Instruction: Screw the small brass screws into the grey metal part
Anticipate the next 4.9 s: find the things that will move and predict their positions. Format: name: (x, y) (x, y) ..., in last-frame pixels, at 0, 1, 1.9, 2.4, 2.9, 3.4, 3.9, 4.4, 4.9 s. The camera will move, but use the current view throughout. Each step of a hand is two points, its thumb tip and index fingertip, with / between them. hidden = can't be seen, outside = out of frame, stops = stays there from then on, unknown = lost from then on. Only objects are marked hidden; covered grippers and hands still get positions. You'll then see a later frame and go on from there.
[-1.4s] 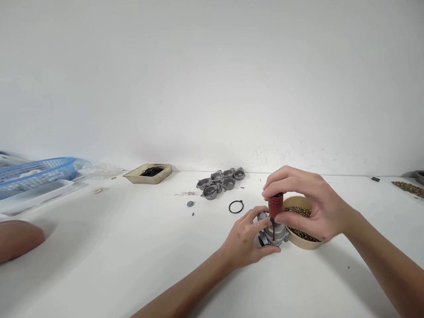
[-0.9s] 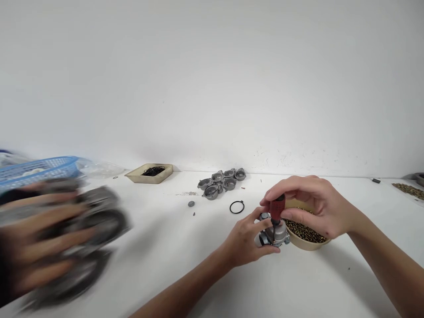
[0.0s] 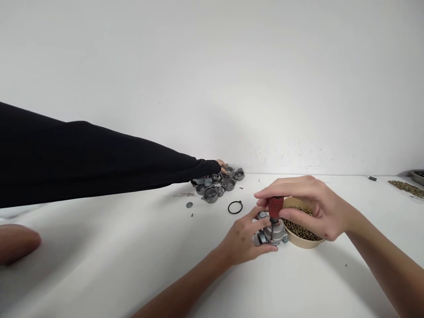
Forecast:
right hand: (277, 211)/(254, 201) (274, 204)/(262, 201) (273, 205)/(260, 200) (271, 210)/(261, 202) (271, 207)/(260, 201) (272, 207)/(261, 200) (274, 207)/(260, 201) (277, 205)/(257, 195) (278, 208)/(259, 208)

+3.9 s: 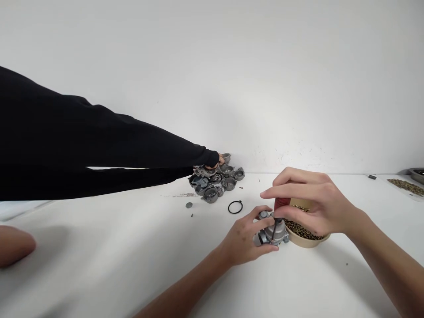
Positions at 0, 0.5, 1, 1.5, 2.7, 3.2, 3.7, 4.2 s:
red-handled screwdriver: (279, 215) (276, 212) (278, 215) (276, 212) (319, 212) (313, 215) (318, 218) (318, 218)
grey metal carburetor body: (272, 230) (272, 230) (273, 230) (272, 230) (273, 228) (271, 228) (285, 251) (389, 182)
left hand: (281, 248)/(278, 225) (281, 248)/(279, 224) (279, 248)/(279, 224) (279, 250)/(279, 224) (274, 246)/(283, 220) (272, 247)/(271, 212) (281, 266)/(287, 232) (270, 252)/(260, 257)
right hand: (276, 207)/(262, 201) (279, 205)/(259, 195) (280, 208)/(261, 209) (282, 206)/(263, 206) (322, 214)/(321, 217) (318, 224)/(308, 221) (291, 270)/(280, 240) (374, 190)/(403, 168)

